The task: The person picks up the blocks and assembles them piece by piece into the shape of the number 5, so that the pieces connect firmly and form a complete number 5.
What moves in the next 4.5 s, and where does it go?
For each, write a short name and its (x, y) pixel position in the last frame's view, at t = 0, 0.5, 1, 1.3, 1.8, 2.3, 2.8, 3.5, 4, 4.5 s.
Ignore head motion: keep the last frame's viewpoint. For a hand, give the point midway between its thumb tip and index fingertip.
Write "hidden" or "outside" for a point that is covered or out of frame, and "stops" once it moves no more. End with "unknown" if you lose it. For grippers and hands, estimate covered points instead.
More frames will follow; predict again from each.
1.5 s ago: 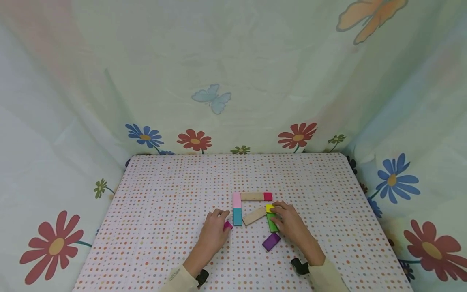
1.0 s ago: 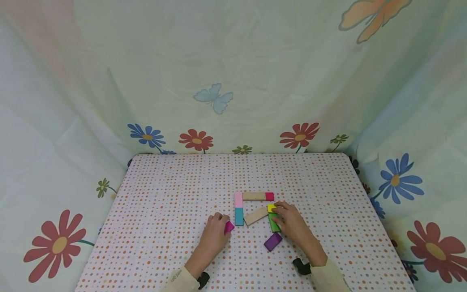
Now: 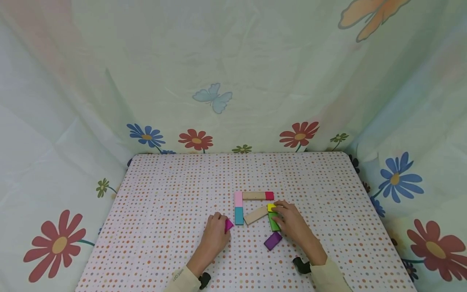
long magenta block: (228, 225) (234, 222) (252, 241) (253, 249) (252, 250) (252, 250) (256, 252) stops
left hand: (238, 225) (245, 222) (264, 241) (265, 249) (266, 250) (262, 251) (268, 252) (268, 249) (246, 236) (235, 242)

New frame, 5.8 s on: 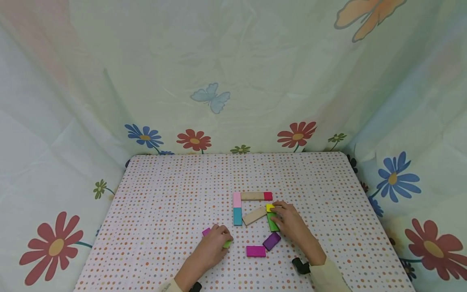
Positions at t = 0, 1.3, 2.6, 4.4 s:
small light green block: (226, 244) (239, 252) stops
small magenta square block: (207, 233) (207, 233) hidden (224, 241)
left hand: (240, 246) (251, 254) (240, 239) (235, 242)

